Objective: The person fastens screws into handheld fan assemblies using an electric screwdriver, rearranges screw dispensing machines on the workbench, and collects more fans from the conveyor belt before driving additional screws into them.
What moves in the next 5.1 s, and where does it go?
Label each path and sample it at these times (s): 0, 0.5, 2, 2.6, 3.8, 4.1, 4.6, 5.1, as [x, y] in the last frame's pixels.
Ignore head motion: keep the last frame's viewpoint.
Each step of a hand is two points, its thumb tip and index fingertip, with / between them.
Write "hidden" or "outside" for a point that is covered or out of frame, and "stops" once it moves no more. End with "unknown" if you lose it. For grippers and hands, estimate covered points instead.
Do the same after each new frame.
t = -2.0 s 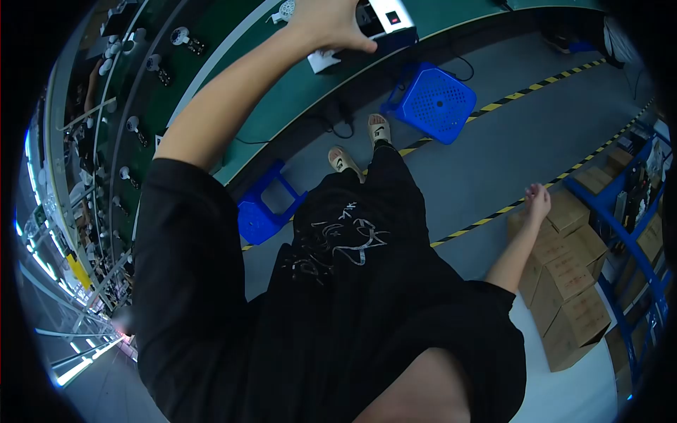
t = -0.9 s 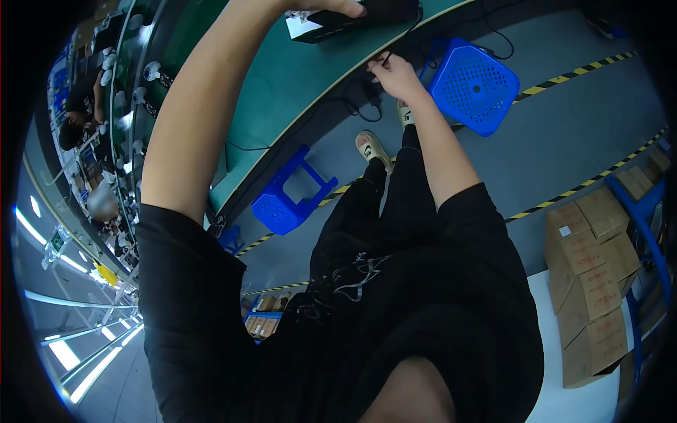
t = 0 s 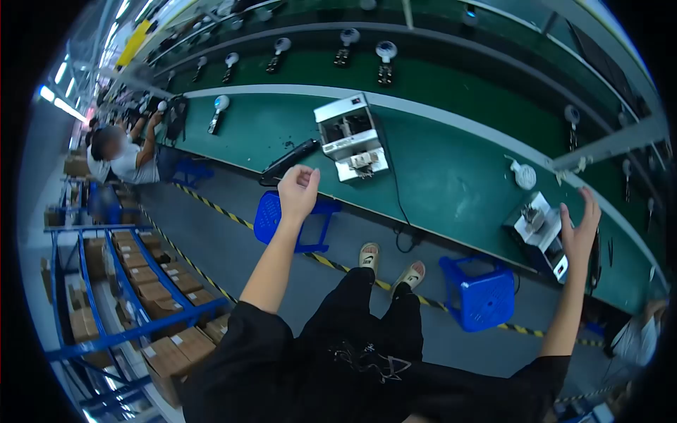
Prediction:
silver and black screw dispenser: [351, 136] [351, 136] [351, 136] [351, 136] [351, 136] [351, 136] [355, 133] [365, 128]
handheld fan with exposed circuit board: [386, 61] [386, 61] [386, 61] [246, 127] [223, 118] stops
handheld fan with white head and black handle: hidden hidden [255, 43] [245, 90] [258, 115] [251, 115] [236, 112] [236, 112]
left hand: [317, 171]/[312, 175] [244, 89]/[236, 87] [208, 115]/[199, 112] [225, 126]/[217, 116] [258, 127]/[253, 115] [250, 129]/[241, 111] [332, 118]/[324, 108] [353, 106]/[347, 97]
right hand: [561, 207]/[577, 188] [352, 50]/[364, 44] [244, 64]/[255, 60] [238, 100]/[255, 79] [254, 150]/[257, 144] [352, 192]/[355, 187] [397, 168]/[405, 158] [381, 178]/[390, 163]

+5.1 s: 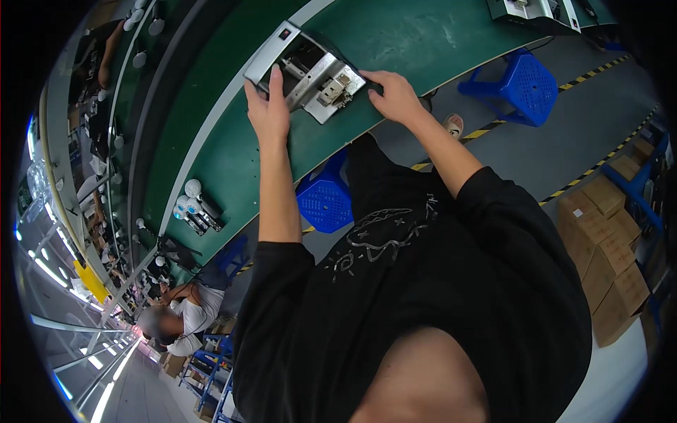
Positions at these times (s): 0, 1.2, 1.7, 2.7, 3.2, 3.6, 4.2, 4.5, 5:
silver and black screw dispenser: [305, 73] [320, 62] [334, 52] [326, 50] [306, 53] stops
black power cable: [406, 85] [406, 85] [406, 85] [406, 85] [406, 85] [406, 85] [454, 113] [470, 78] [489, 58]
left hand: [275, 69]/[258, 73] [286, 77]/[273, 59] [287, 95]/[279, 86] [370, 88]/[297, 103] [342, 103]/[298, 106] [461, 84]/[440, 84] [472, 100]/[472, 108] [520, 68]/[508, 66] [532, 69]/[529, 59]
right hand: [370, 91]/[361, 72] [344, 69]/[357, 39] [337, 44]/[340, 26] [341, 48]/[349, 27] [547, 21]/[565, 18] [533, 45]/[530, 37] [538, 88]/[532, 85] [539, 95]/[534, 95] [584, 62]/[586, 47]

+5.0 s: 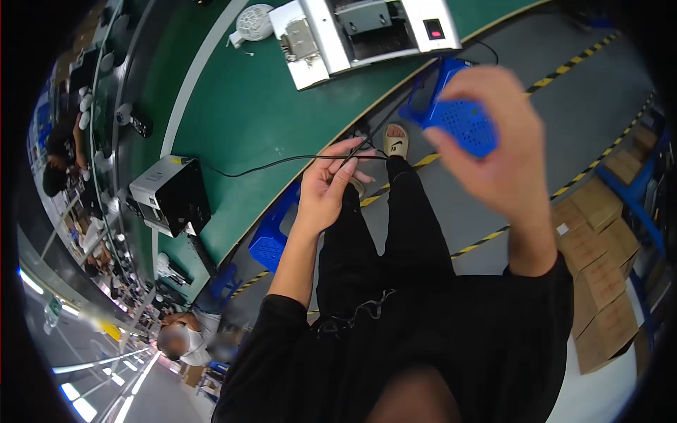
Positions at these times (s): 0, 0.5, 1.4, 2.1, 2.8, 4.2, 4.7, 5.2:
silver and black screw dispenser: [365, 37] [320, 27] [303, 204] [238, 245] [216, 167] [279, 116] hidden outside
black power cable: [307, 158] [263, 165] [212, 162] [114, 251] [217, 233] [222, 217] stops
left hand: [353, 163]/[359, 140] [347, 165]/[350, 144] [256, 134]/[273, 112] [109, 266]/[112, 212] [233, 217]/[243, 181] [262, 148]/[239, 126] unknown
right hand: [432, 134]/[431, 98] [422, 20]/outside [427, 198]/[264, 25] [238, 248]/[240, 142] [229, 176]/[236, 117] [310, 135]/[327, 81] unknown

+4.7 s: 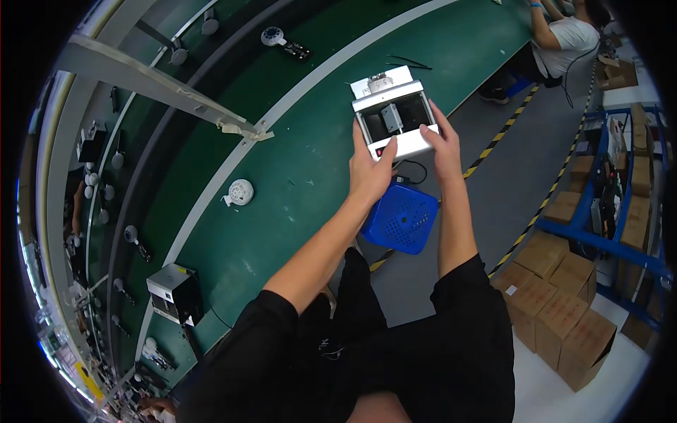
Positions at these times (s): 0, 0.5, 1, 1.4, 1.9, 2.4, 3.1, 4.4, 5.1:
silver and black screw dispenser: [394, 114] [349, 118] [356, 114] stops
black electric screwdriver: [193, 343] [193, 343] [193, 343] [193, 343] [193, 343] [193, 343] [192, 342] [201, 331] [213, 329]
handheld fan with exposed circuit board: hidden hidden [139, 244] [139, 244] [139, 244] [139, 244] [139, 244] [139, 244] [146, 314]
left hand: [393, 141]/[355, 119] [371, 151]/[318, 135] [215, 276]/[212, 277] [194, 318]/[159, 309] [187, 316]/[154, 303] [167, 358]/[158, 361] [168, 356]/[162, 358] [161, 355]/[154, 358] [148, 326]/[144, 329]
right hand: [418, 129]/[424, 103] [382, 115]/[375, 99] [316, 148]/[320, 132] [161, 288]/[166, 272] [159, 277]/[165, 262] [193, 350]/[179, 345] [193, 336]/[183, 332] [215, 343]/[213, 335] [230, 345]/[231, 345]

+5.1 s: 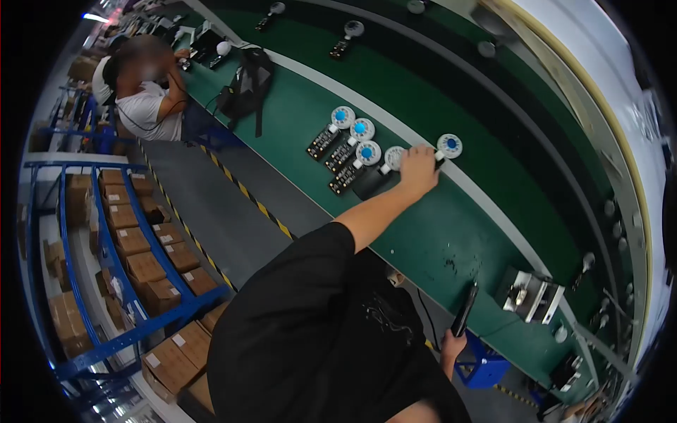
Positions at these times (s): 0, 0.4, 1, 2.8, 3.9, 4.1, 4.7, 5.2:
black electric screwdriver: [464, 309] [479, 319] [474, 318] hidden [528, 330] [529, 316] [527, 308] [523, 344]
handheld fan with exposed circuit board: [441, 155] [419, 186] stops
handheld fan with exposed circuit board: hidden hidden hidden hidden [545, 215] [541, 206] [521, 189] [468, 243]
left hand: [436, 169]/[428, 153] [431, 258]/[430, 248] [380, 271]/[378, 264] [498, 346]/[509, 336] [525, 209]/[540, 205] [529, 201]/[543, 200] [514, 181]/[529, 179] [455, 237]/[470, 229]
right hand: [448, 329]/[450, 332] [462, 333]/[466, 334] [468, 336]/[474, 332] [402, 386]/[410, 389] [538, 341]/[546, 336] [538, 325]/[546, 320] [534, 303]/[545, 300] [525, 367]/[538, 360]

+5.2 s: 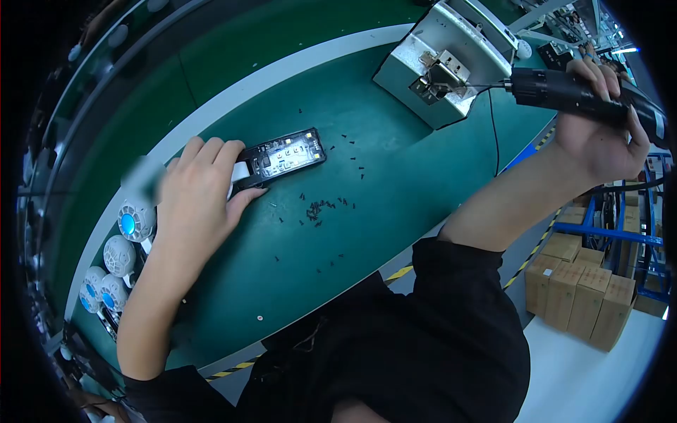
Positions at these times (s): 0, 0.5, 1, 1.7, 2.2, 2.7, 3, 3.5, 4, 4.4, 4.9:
silver and black screw dispenser: [444, 66] [444, 66] [444, 66] [444, 66] [444, 66] [444, 66] [444, 66] [461, 49] [410, 38] [392, 36] [389, 58]
black electric screwdriver: [582, 97] [478, 30] [253, 65] [226, 70] [545, 61] [500, 54] [523, 70] [609, 140] [590, 75] [599, 49] [552, 38]
handheld fan with exposed circuit board: [264, 164] [268, 164] [275, 159] [277, 157] [284, 160] [285, 162] [288, 163] [267, 166] stops
left hand: [249, 191]/[235, 152] [268, 185]/[244, 157] [267, 182]/[245, 160] [266, 183]/[244, 159] [269, 184]/[255, 151] [274, 186]/[259, 155] [269, 192]/[259, 152] [461, 118]/[435, 23] [406, 114]/[370, 11] [396, 115]/[353, 18] [333, 158]/[299, 60]
right hand: [632, 119]/[620, 79] [593, 58]/outside [217, 72]/[202, 12] [201, 75]/[188, 24] [531, 29]/outside [470, 31]/[473, 7] [516, 41]/[523, 4] [632, 137]/[631, 138] unknown

